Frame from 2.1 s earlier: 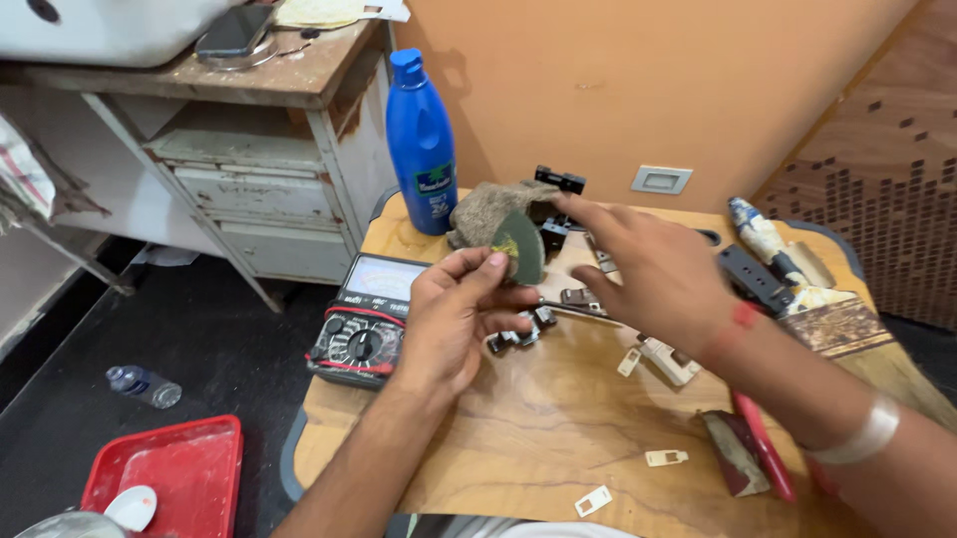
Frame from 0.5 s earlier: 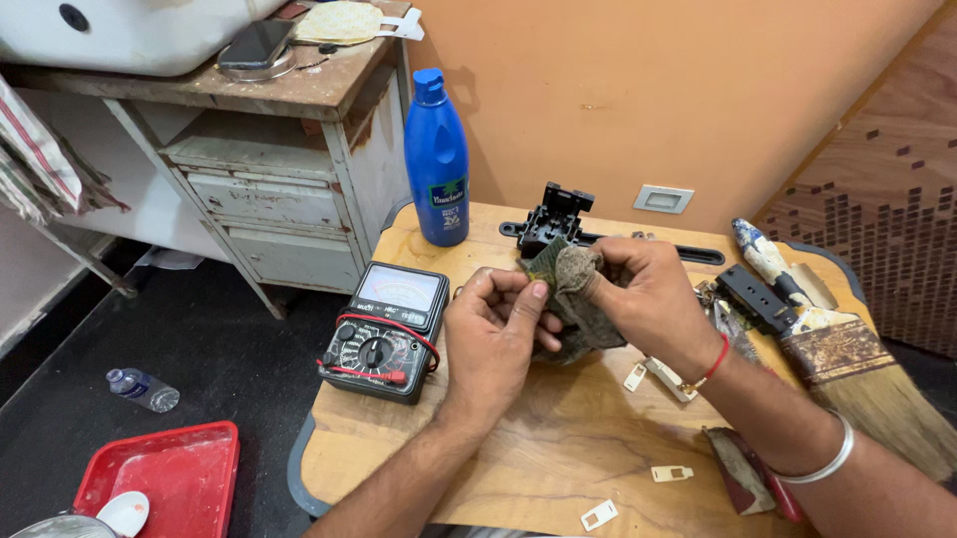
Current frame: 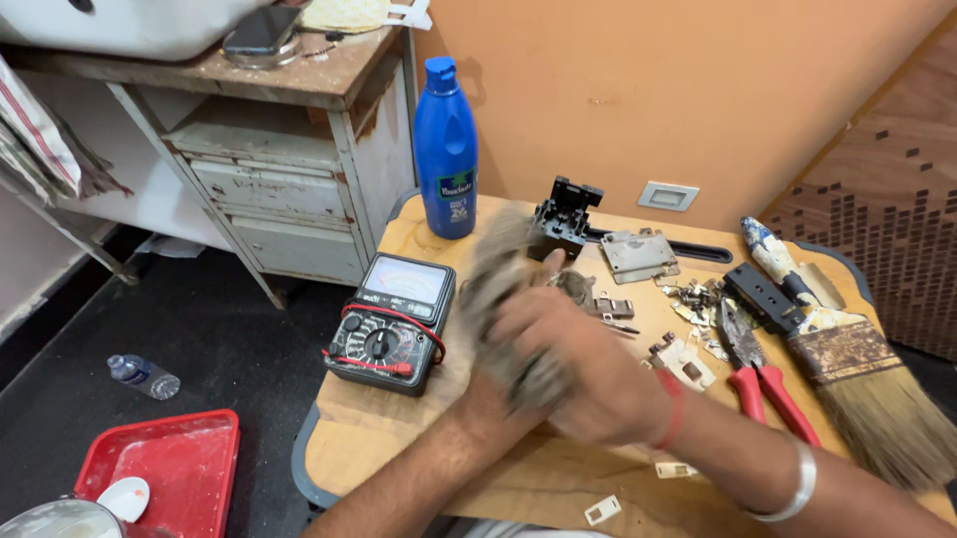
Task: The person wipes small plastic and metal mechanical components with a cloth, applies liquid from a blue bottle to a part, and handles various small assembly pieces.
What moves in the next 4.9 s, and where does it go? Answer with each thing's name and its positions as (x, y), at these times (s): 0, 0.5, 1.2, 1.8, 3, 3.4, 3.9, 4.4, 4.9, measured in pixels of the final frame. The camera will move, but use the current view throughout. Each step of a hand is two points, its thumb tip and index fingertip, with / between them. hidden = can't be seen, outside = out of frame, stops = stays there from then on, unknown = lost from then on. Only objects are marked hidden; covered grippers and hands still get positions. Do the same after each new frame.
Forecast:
brown-grey cloth rag: (501, 306) (568, 264) (579, 322) (566, 308) (513, 305) stops
green sandpaper piece: hidden hidden (542, 267) (526, 262) (802, 368) (781, 393) (705, 394) (682, 379) (682, 379)
white plastic housing with square hole: (682, 363) (682, 363) (682, 363) (682, 363) (718, 380) (700, 371) (676, 382) (595, 405) (588, 397)
left hand: (581, 356)/(571, 288) (602, 378)/(591, 296) (536, 283)/(530, 279) (521, 268)/(512, 267) (665, 393)/(696, 359) (695, 404)/(684, 350) (643, 405)/(661, 376) (592, 436)/(582, 387) (580, 429)/(575, 378)
right hand: (533, 371)/(531, 364) (599, 221)/(580, 236) (564, 284)/(555, 287) (561, 246)/(534, 214) (812, 376)/(800, 342) (793, 387)/(765, 372) (674, 408)/(676, 355) (774, 387)/(784, 363) (588, 348)/(597, 331)

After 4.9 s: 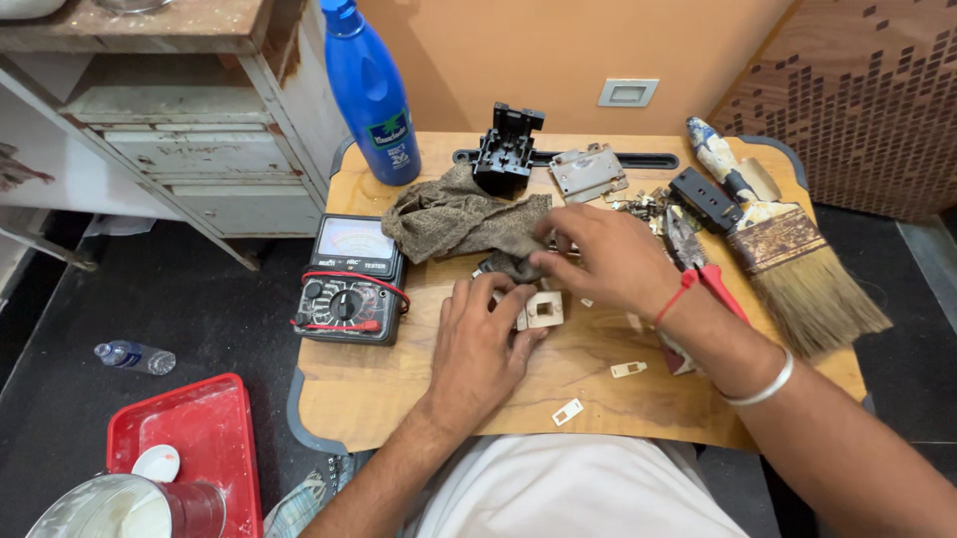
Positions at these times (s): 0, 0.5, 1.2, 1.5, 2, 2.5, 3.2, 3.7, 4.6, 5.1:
brown-grey cloth rag: (467, 220) (454, 237) (499, 244) (504, 257) (501, 252) (502, 260) (503, 124) (450, 161) stops
white plastic housing with square hole: (541, 309) (510, 294) (454, 267) (453, 269) (452, 273) (450, 277) (370, 237) (419, 245) (558, 214) (556, 224)
left hand: (540, 337)/(530, 291) (488, 309)/(467, 269) (477, 288)/(474, 242) (499, 300)/(473, 244) (479, 284)/(468, 238) (467, 264)/(496, 291) (421, 270)/(388, 223) (461, 285)/(434, 237) (500, 304)/(467, 245) (488, 300)/(477, 286)
right hand: (542, 257)/(550, 238) (466, 351)/(478, 328) (496, 280)/(495, 230) (496, 257)/(503, 241) (507, 265)/(498, 224) (505, 299)/(526, 270) (491, 109)/(480, 67) (682, 26)/(559, 42) (598, 243)/(580, 217) (603, 229)/(560, 246)

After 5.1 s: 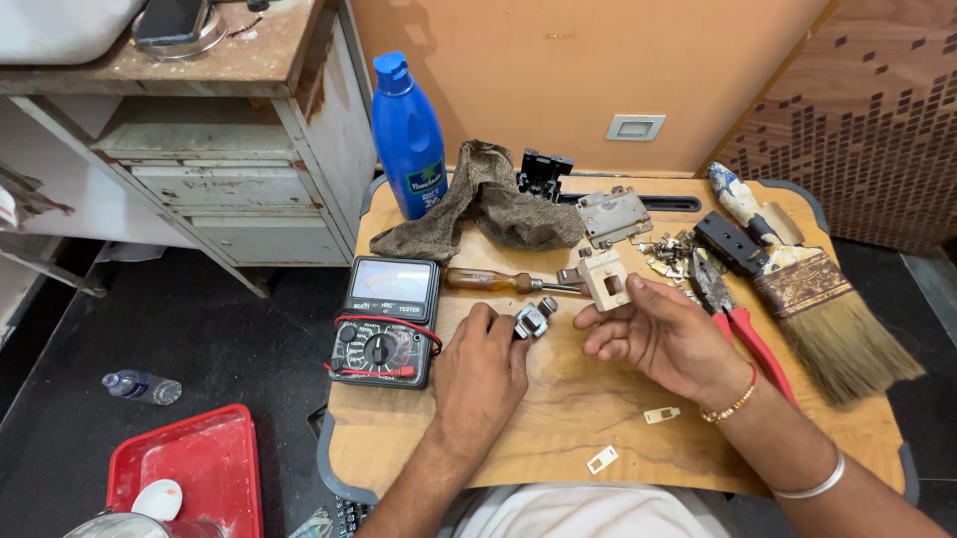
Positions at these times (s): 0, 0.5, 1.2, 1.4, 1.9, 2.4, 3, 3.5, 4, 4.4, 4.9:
brown-grey cloth rag: (481, 205) (481, 205) (481, 205) (481, 205) (481, 205) (481, 205) (463, 198) (509, 195) (468, 196) (394, 244) (459, 233)
white plastic housing with square hole: (604, 278) (615, 313) (615, 328) (605, 326) (601, 328) (605, 333) (603, 332) (605, 332) (603, 332) (606, 334) (620, 332)
dark metal core block: (534, 318) (575, 319) (595, 344) (589, 342) (589, 340) (587, 347) (586, 355) (587, 352) (585, 356) (588, 357) (646, 338)
left hand: (524, 344)/(513, 330) (562, 351)/(554, 337) (593, 361)/(586, 336) (590, 362)/(581, 334) (591, 360)/(582, 329) (608, 372)/(597, 321) (567, 265)/(548, 233) (489, 207)/(489, 195) (475, 246)/(469, 241) (494, 238)/(489, 229) (635, 362)/(601, 304)
right hand: (639, 276)/(594, 292) (640, 319)/(614, 306) (634, 330)/(629, 306) (625, 327)/(621, 317) (623, 340)/(619, 324) (625, 362)/(619, 351) (629, 365)/(619, 357) (627, 363)/(622, 353) (625, 363)/(621, 354) (630, 371)/(623, 354) (742, 326)/(739, 312)

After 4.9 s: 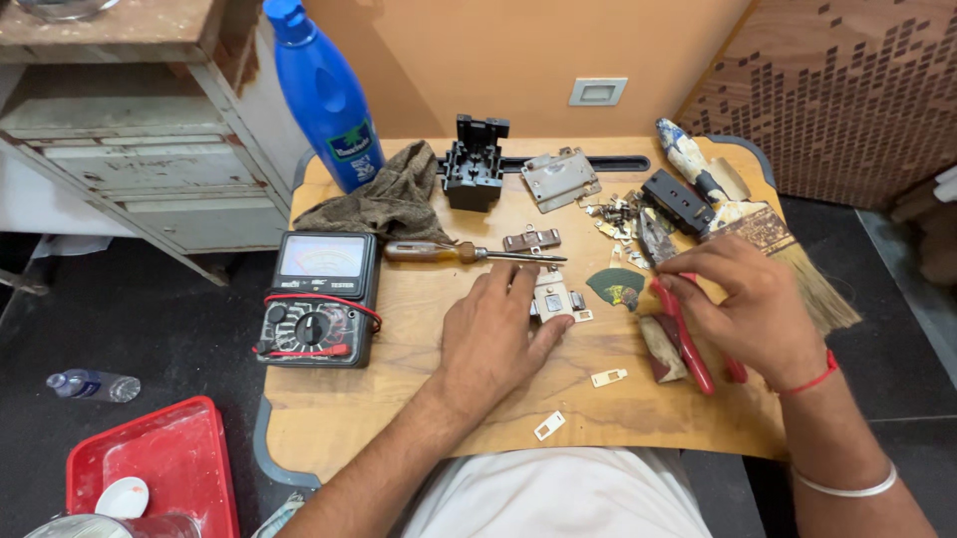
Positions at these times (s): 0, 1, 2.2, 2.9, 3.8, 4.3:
small metal coil spring: hidden hidden hidden (609, 301) (594, 316) (592, 320)
left hand: (568, 327)/(534, 270) (551, 331)/(532, 279) (573, 365)/(561, 327) (597, 298)/(595, 292) (584, 308)/(591, 304) (577, 316)/(590, 307)
right hand: (672, 284)/(668, 270) (642, 193)/(629, 181) (686, 252)/(693, 228) (617, 314)/(620, 282) (598, 337)/(614, 305) (612, 343)/(625, 292)

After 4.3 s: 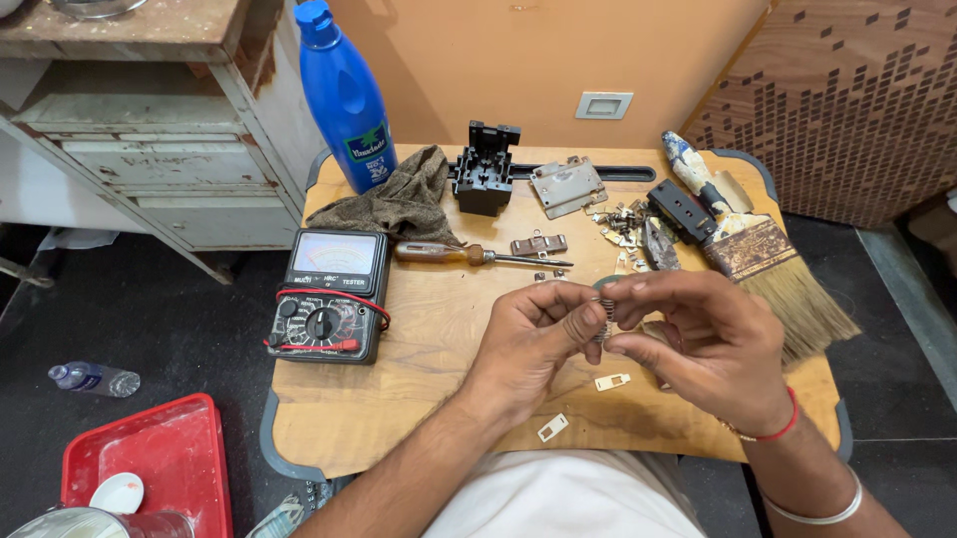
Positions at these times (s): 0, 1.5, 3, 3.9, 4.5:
small metal coil spring: (607, 317) (590, 336) (559, 315) (564, 313) (561, 303)
left hand: (592, 312)/(604, 306) (576, 339)/(587, 341) (543, 301)/(563, 298) (539, 315)/(560, 320) (555, 315)/(561, 306)
right hand: (625, 340)/(640, 290) (588, 365)/(612, 327) (550, 346)/(588, 297) (564, 326)/(606, 303) (562, 324)/(554, 279)

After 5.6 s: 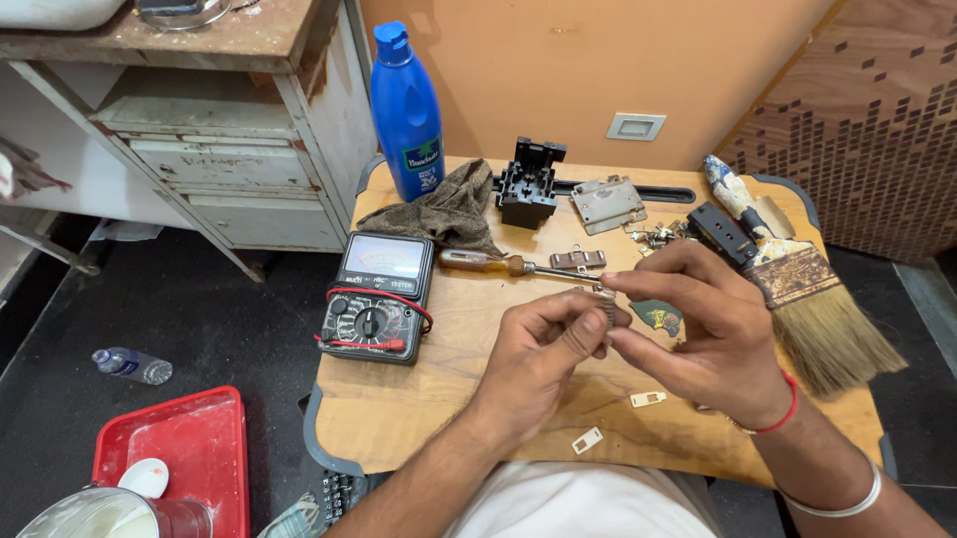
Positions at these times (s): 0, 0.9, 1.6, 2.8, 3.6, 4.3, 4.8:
small metal coil spring: (610, 311) (602, 322) (608, 319) (618, 323) (641, 285) (633, 295) (628, 299)
blue oil bottle: (405, 115) (405, 115) (405, 115) (405, 115) (405, 115) (421, 112) (425, 119)
left hand: (596, 320)/(618, 316) (575, 309)/(604, 312) (592, 314)/(611, 302) (603, 326)/(613, 297) (438, 169)/(347, 84) (421, 58)/outside (416, 58)/(420, 25)
right hand: (610, 332)/(615, 277) (608, 356)/(600, 297) (606, 352)/(604, 293) (619, 342)/(625, 304) (639, 296)/(645, 277) (633, 305)/(638, 286) (629, 308)/(634, 290)

